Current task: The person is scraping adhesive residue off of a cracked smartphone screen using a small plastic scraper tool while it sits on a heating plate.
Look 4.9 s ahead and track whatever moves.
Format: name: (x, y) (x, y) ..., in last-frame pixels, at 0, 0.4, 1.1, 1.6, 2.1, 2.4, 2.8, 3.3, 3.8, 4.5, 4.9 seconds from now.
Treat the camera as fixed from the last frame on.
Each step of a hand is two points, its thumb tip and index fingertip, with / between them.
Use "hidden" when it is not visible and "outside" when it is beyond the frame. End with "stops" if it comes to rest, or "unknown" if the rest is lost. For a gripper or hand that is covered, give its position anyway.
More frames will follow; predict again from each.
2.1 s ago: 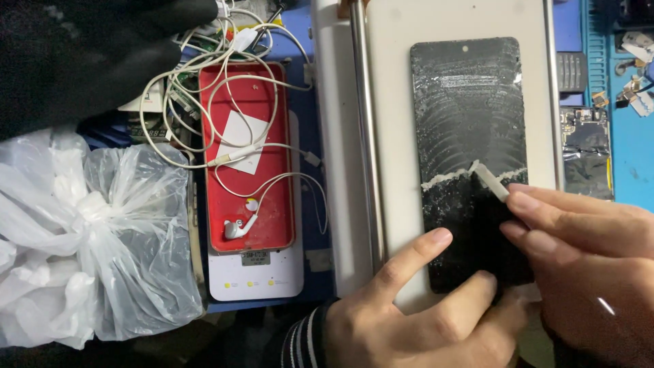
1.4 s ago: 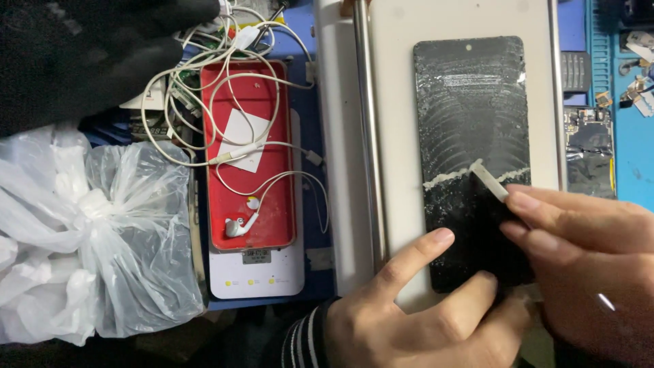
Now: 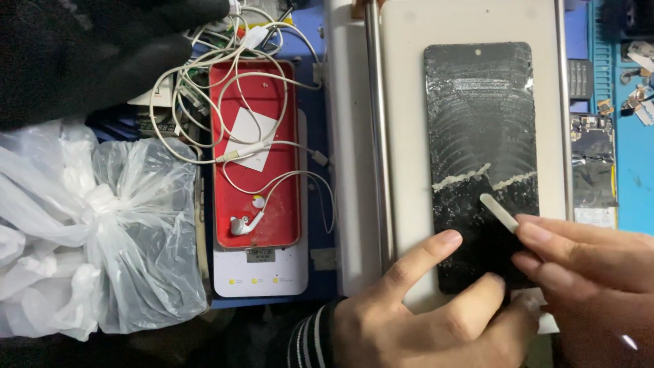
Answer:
small flat-bladed scraper tool: (505, 217) (494, 189) (508, 199) (508, 195) (516, 198) (507, 190) (513, 213) (509, 203) (506, 200) (500, 189) (505, 211)
left hand: (499, 290)/(534, 301) (505, 306)/(532, 309) (513, 307)/(532, 301) (512, 312)/(528, 312) (518, 306)/(535, 311) (517, 312)/(535, 299) (515, 300)/(532, 302) (515, 308)/(528, 307) (514, 302)/(532, 303) (515, 314)/(534, 310) (517, 329)/(532, 312)
right hand: (547, 250)/(530, 255) (541, 234)/(525, 236) (539, 249)/(539, 262) (538, 255)/(527, 250) (542, 248)/(538, 246) (526, 248)/(531, 252) (556, 244)/(537, 229) (552, 244)/(532, 228) (550, 244)/(538, 239) (531, 245)/(524, 256) (537, 252)/(527, 260)

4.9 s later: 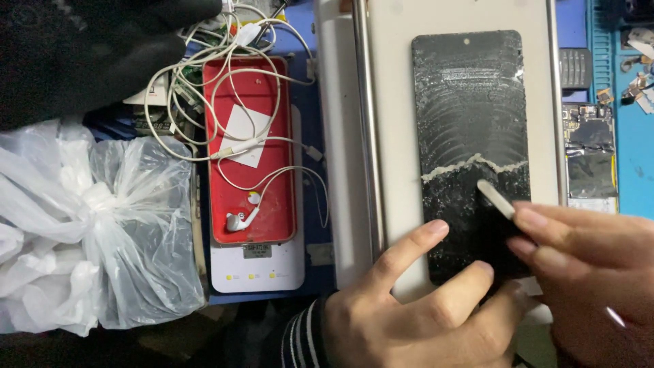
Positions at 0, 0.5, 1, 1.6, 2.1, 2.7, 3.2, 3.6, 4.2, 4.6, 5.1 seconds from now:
small flat-bladed scraper tool: (501, 202) (507, 203) (507, 203) (496, 179) (505, 184) (504, 188) (499, 182) (514, 197) (503, 179) (511, 192) (512, 193)
left hand: (508, 319)/(523, 302) (510, 313)/(519, 309) (507, 313)/(522, 310) (502, 309)/(517, 309) (510, 313)/(522, 310) (510, 301)/(521, 306) (502, 305)/(517, 304) (509, 311)/(518, 309) (506, 308)/(515, 305) (508, 310)/(517, 308) (506, 302)/(519, 303)
right hand: (534, 243)/(524, 252) (529, 248)/(531, 263) (534, 244)/(528, 262) (537, 244)/(522, 233) (538, 246)/(523, 237) (521, 221)/(518, 212) (537, 252)/(517, 245) (530, 240)/(513, 218) (537, 248)/(517, 217) (522, 238)/(507, 215) (500, 249)/(501, 214)

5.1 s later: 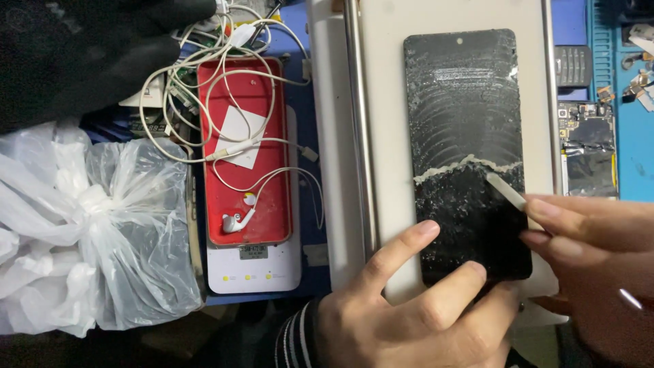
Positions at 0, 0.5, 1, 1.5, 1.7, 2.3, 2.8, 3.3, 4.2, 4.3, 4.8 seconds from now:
small flat-bladed scraper tool: (511, 195) (511, 190) (502, 188) (501, 185) (509, 203) (495, 180) (499, 178) (499, 178) (514, 204) (504, 179) (505, 177)
left hand: (498, 306)/(511, 308) (498, 307)/(511, 305) (499, 312)/(508, 309) (498, 317)/(509, 314) (497, 314)/(505, 311) (494, 315)/(507, 314) (497, 316)/(511, 312) (499, 318)/(507, 314) (502, 322)/(513, 316) (500, 319)/(511, 315) (500, 317)/(508, 313)
right hand: (499, 251)/(500, 217) (531, 244)/(515, 210) (528, 246)/(527, 237) (521, 262)/(515, 235) (525, 242)/(517, 221) (523, 278)/(514, 248) (522, 251)/(521, 251) (523, 256)/(518, 249) (543, 253)/(525, 231) (528, 255)/(522, 234) (528, 259)/(523, 243)

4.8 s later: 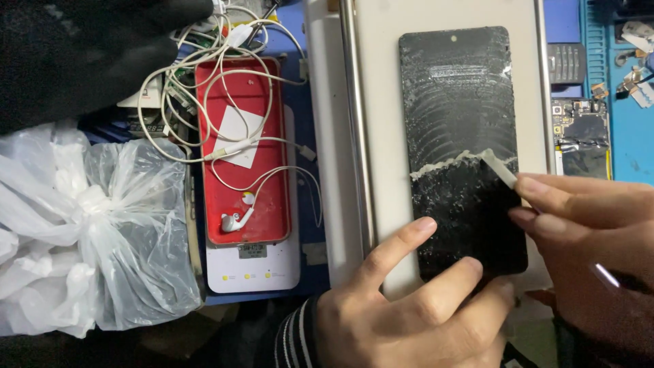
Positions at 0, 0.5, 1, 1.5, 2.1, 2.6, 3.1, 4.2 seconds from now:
small flat-bladed scraper tool: (505, 174) (505, 175) (497, 169) (496, 174) (509, 188) (508, 191) (514, 192) (505, 176)
left hand: (501, 312)/(509, 308) (495, 311)/(503, 312) (494, 311)/(503, 309) (493, 308)/(504, 311) (493, 297)/(511, 291) (498, 306)/(510, 302) (492, 297)/(508, 292) (494, 296)/(510, 290)
right hand: (529, 255)/(523, 239) (533, 245)/(517, 237) (525, 274)/(512, 233) (520, 256)/(520, 245) (538, 238)/(527, 223) (518, 247)/(520, 230) (540, 227)/(532, 203) (556, 237)/(536, 210)

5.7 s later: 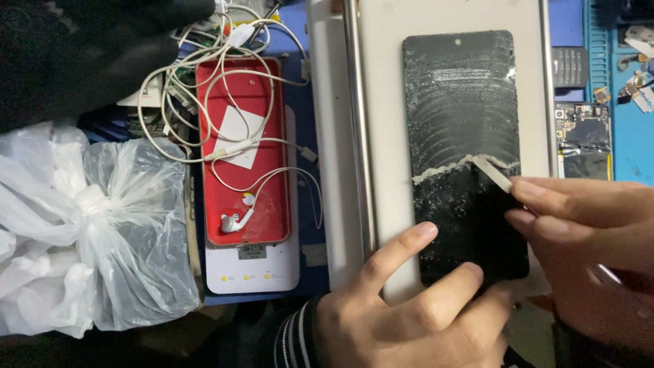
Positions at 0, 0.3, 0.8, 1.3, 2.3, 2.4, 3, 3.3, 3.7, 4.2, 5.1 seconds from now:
small flat-bladed scraper tool: (498, 178) (503, 184) (506, 186) (508, 187) (511, 179) (517, 206) (521, 177) (522, 180) (524, 210) (520, 202) (520, 194)
left hand: (499, 311)/(510, 307) (503, 313)/(516, 315) (512, 321)/(524, 319) (513, 323)/(525, 321) (512, 323)/(519, 324) (516, 323)/(522, 322) (517, 321)/(523, 322) (512, 324)/(524, 324) (517, 323)/(529, 315) (512, 317)/(527, 311) (514, 316)/(524, 308)
right hand: (526, 239)/(529, 233) (522, 246)/(514, 220) (527, 258)/(524, 244) (530, 252)/(530, 245) (525, 258)/(528, 242) (551, 264)/(534, 236) (531, 258)/(522, 231) (531, 259)/(528, 245) (556, 267)/(545, 233) (556, 262)/(540, 270) (529, 273)/(533, 229)

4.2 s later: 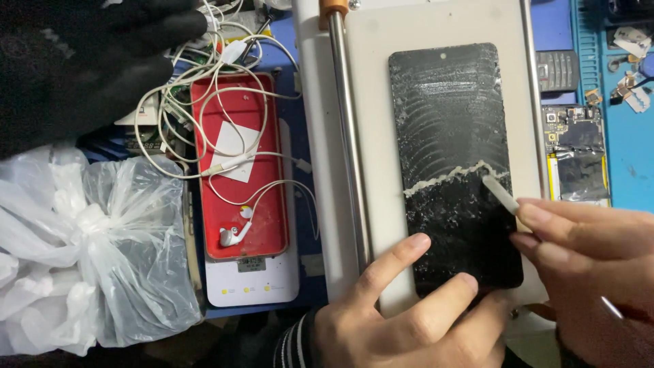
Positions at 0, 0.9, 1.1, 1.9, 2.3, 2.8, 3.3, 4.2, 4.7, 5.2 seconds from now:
small flat-bladed scraper tool: (506, 198) (506, 190) (509, 203) (507, 206) (502, 191) (499, 188) (496, 182) (503, 198) (504, 194) (500, 187)
right hand: (544, 256)/(530, 264) (519, 268)/(520, 224) (529, 232)/(523, 209) (545, 254)/(519, 230) (518, 259)/(523, 257) (525, 256)/(515, 252) (530, 277)/(514, 244) (518, 268)/(509, 238) (530, 202)/(529, 172) (533, 244)/(508, 215)

